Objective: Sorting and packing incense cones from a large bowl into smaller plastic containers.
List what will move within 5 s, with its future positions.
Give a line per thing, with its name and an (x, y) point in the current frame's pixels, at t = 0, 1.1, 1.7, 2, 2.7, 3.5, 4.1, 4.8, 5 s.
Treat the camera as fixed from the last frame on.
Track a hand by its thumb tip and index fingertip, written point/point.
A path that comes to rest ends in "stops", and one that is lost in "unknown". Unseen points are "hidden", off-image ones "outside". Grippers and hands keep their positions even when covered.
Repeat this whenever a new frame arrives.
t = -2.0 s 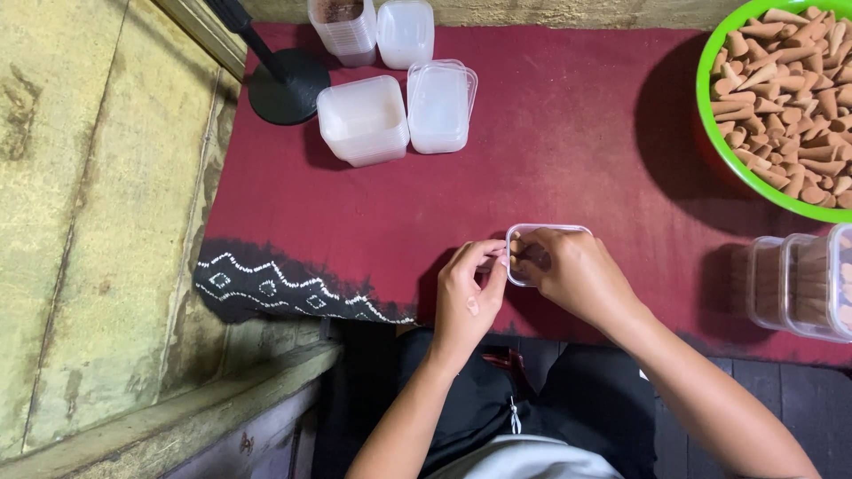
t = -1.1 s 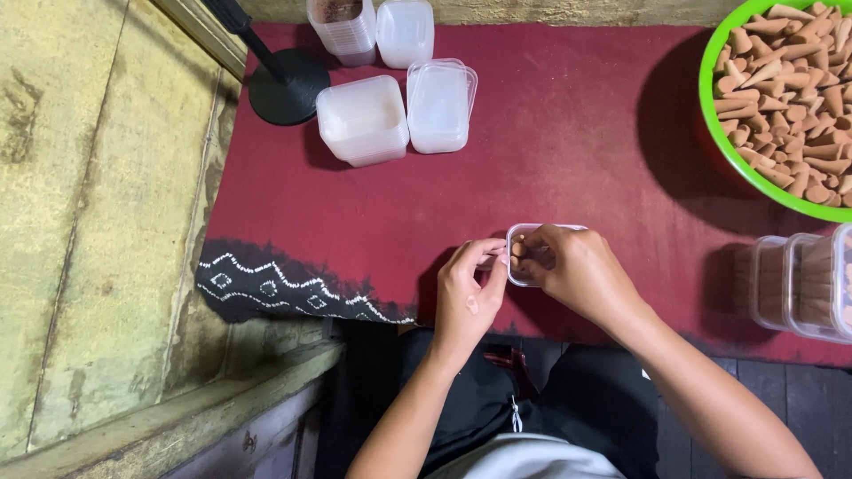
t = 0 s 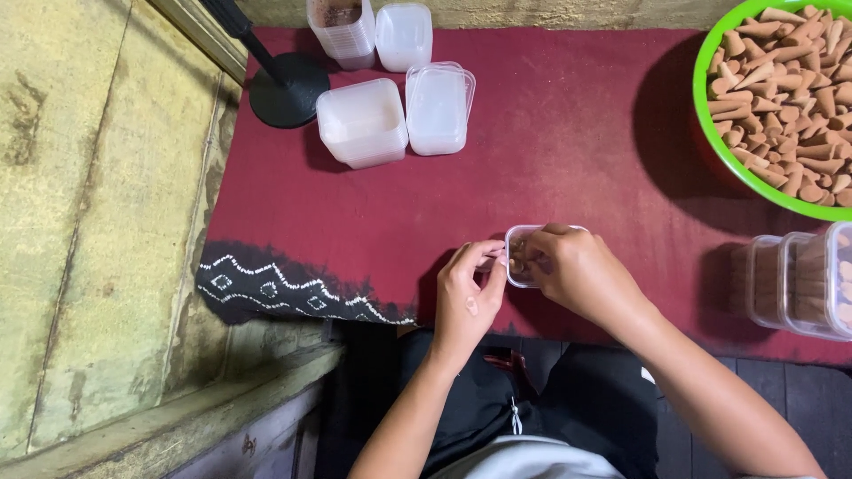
tan incense cone: hidden hidden hidden hidden hidden hidden hidden outside (791, 209)
left hand: (500, 260)/(503, 246) (500, 258)/(502, 244) (496, 258)/(498, 244) (496, 257)/(498, 243) (549, 233)/(553, 206) (849, 114)/outside (796, 159)/(812, 139) outside (794, 220)/(818, 201)
right hand: (534, 268)/(532, 260) (527, 262)/(518, 254) (527, 264)/(522, 252) (532, 264)/(527, 252) (588, 251)/(593, 235) outside (840, 175)/(831, 156) outside (808, 228)/(804, 198)

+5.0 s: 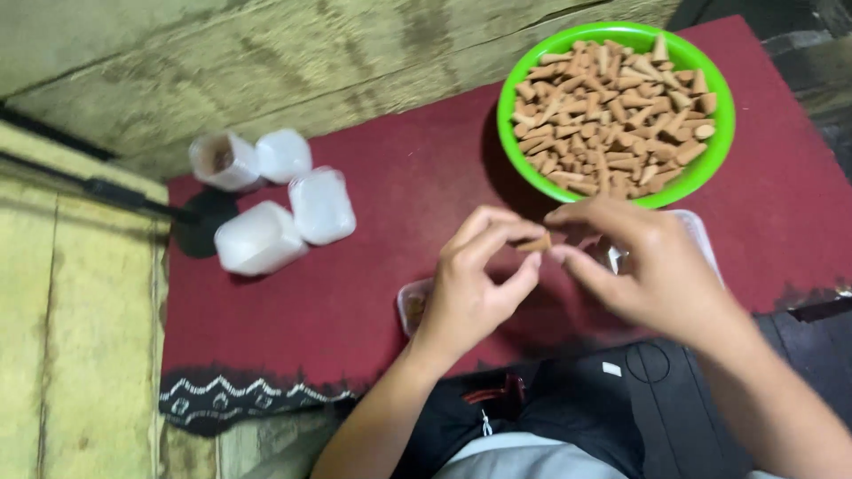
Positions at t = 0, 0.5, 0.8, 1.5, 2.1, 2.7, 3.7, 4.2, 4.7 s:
tan incense cone: (535, 243) (433, 337) (423, 342) (429, 340) (449, 331) (440, 333) (433, 340) (424, 338) (435, 319)
left hand: (534, 253)/(539, 237) (422, 353)/(414, 336) (417, 353)/(415, 341) (430, 353)/(418, 336) (399, 347)/(392, 333) (423, 353)/(419, 338) (422, 354)/(412, 338) (409, 348)/(403, 343) (378, 335)/(381, 330)
right hand: (554, 254)/(551, 228) (446, 349)/(443, 324) (439, 354)/(430, 337) (445, 352)/(443, 338) (459, 337)/(454, 321) (459, 341)/(461, 326) (449, 347)/(446, 328) (440, 347)/(436, 325) (437, 330)/(435, 317)

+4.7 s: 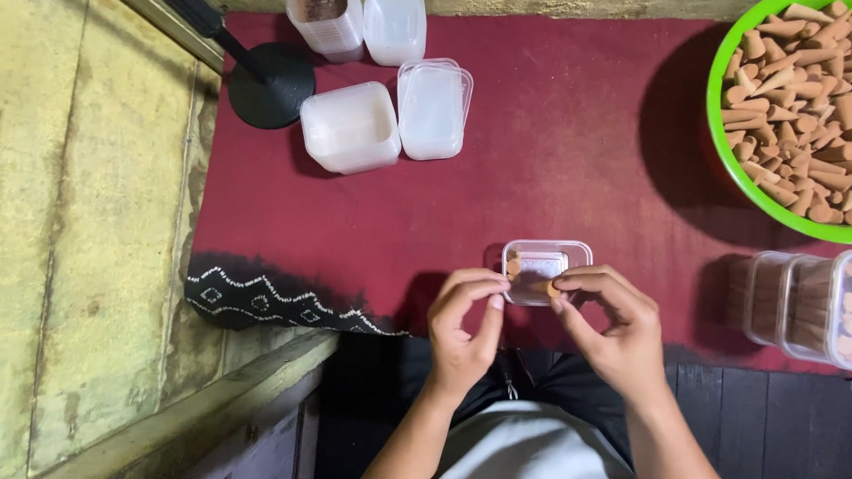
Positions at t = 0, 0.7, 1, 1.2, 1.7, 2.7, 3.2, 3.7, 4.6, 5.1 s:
tan incense cone: (552, 289) (520, 279) (517, 286) stops
tan incense cone: hidden hidden hidden hidden hidden hidden hidden hidden (796, 242) (549, 334)
left hand: (498, 292)/(509, 288) (505, 281)/(502, 266) (504, 281)/(501, 269) (505, 280)/(503, 268) (492, 278)/(496, 270) (566, 271)/(573, 256) (821, 165)/outside (796, 129)/(831, 119) (721, 246)/(744, 227) (553, 348)/(550, 337)
right hand: (553, 302)/(556, 287) (534, 297)/(526, 286) (530, 299)/(522, 290) (529, 298)/(519, 292) (537, 295)/(528, 287) (644, 288)/(643, 279) outside (810, 164)/(828, 145) (813, 269)/(819, 244) (545, 346)/(546, 328)

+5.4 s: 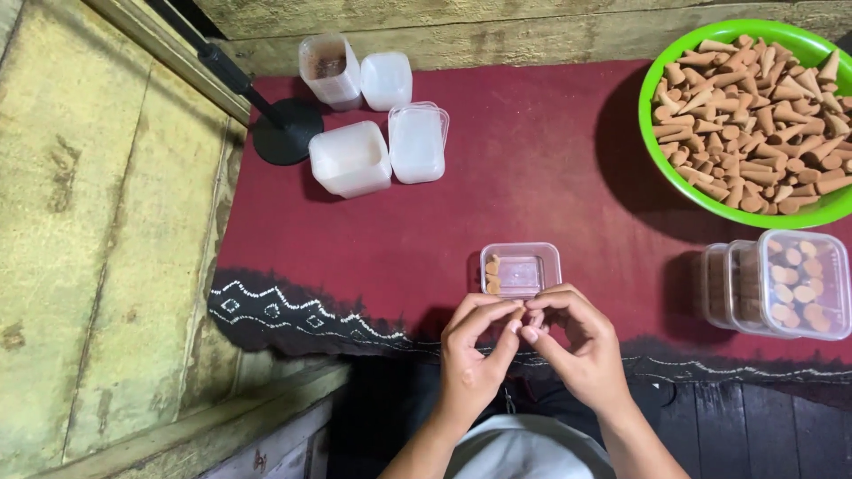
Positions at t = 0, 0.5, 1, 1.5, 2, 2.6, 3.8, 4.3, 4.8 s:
tan incense cone: (528, 317) (524, 310) (533, 306) (528, 299) (534, 300) (519, 303) (512, 299) (520, 303) (525, 295)
left hand: (518, 319)/(521, 305) (518, 316)/(517, 297) (531, 313)/(528, 297) (518, 303)/(519, 296) (524, 311)/(526, 296) (512, 311)/(501, 293) (509, 308)/(506, 301) (525, 311)/(514, 302) (524, 302)/(521, 286)
right hand: (525, 329)/(526, 308) (542, 315)/(544, 306) (529, 319)/(531, 295) (529, 314)/(532, 298) (536, 310)/(536, 288) (529, 316)/(531, 304) (535, 302)/(528, 300) (536, 307)/(533, 297) (537, 305)/(538, 295)

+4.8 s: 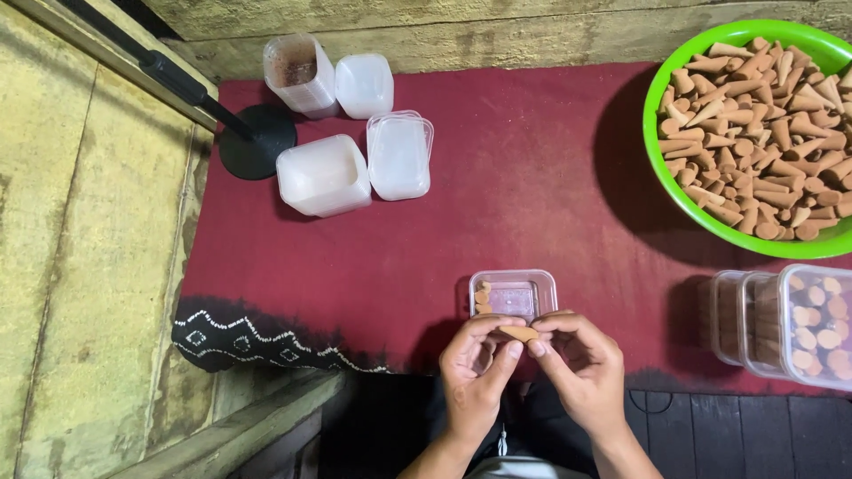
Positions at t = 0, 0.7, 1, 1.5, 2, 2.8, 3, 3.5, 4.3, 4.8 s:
tan incense cone: (519, 333) (513, 343) (520, 341) (516, 354) (545, 336) (505, 314) hidden hidden hidden hidden
left hand: (519, 344)/(515, 324) (516, 356)/(502, 335) (513, 357)/(508, 349) (505, 362)/(504, 348) (451, 349)/(467, 344) (433, 343)/(449, 337) (431, 343)/(444, 337) (430, 341)/(443, 335) (436, 339)/(448, 329) (590, 303)/(590, 268)
right hand: (533, 343)/(534, 331) (526, 353)/(529, 350) (530, 357)/(528, 350) (521, 365)/(528, 353) (538, 339)/(546, 336) (510, 321)/(513, 321) (513, 315)/(527, 328) (505, 322)/(496, 319) (511, 322)/(520, 325) (628, 289)/(633, 272)

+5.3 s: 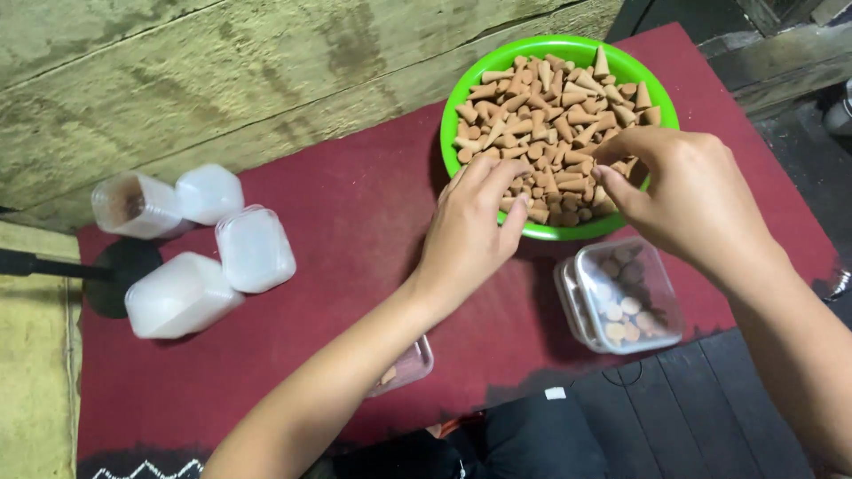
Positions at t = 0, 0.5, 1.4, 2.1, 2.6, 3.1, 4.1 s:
tan incense cone: hidden hidden hidden (398, 371) (384, 386) (400, 395) (390, 395)
left hand: (520, 198)/(527, 175) (513, 174)/(521, 171) (398, 256)/(402, 238) (318, 405)/(320, 388) (371, 403)/(365, 388) (391, 409)/(385, 395) (388, 412)/(382, 397)
right hand: (607, 176)/(599, 165) (575, 193)/(575, 185) (594, 248)/(581, 197) (407, 381)/(394, 366) (399, 390)/(405, 380) (416, 401)/(418, 382) (399, 412)/(406, 401)

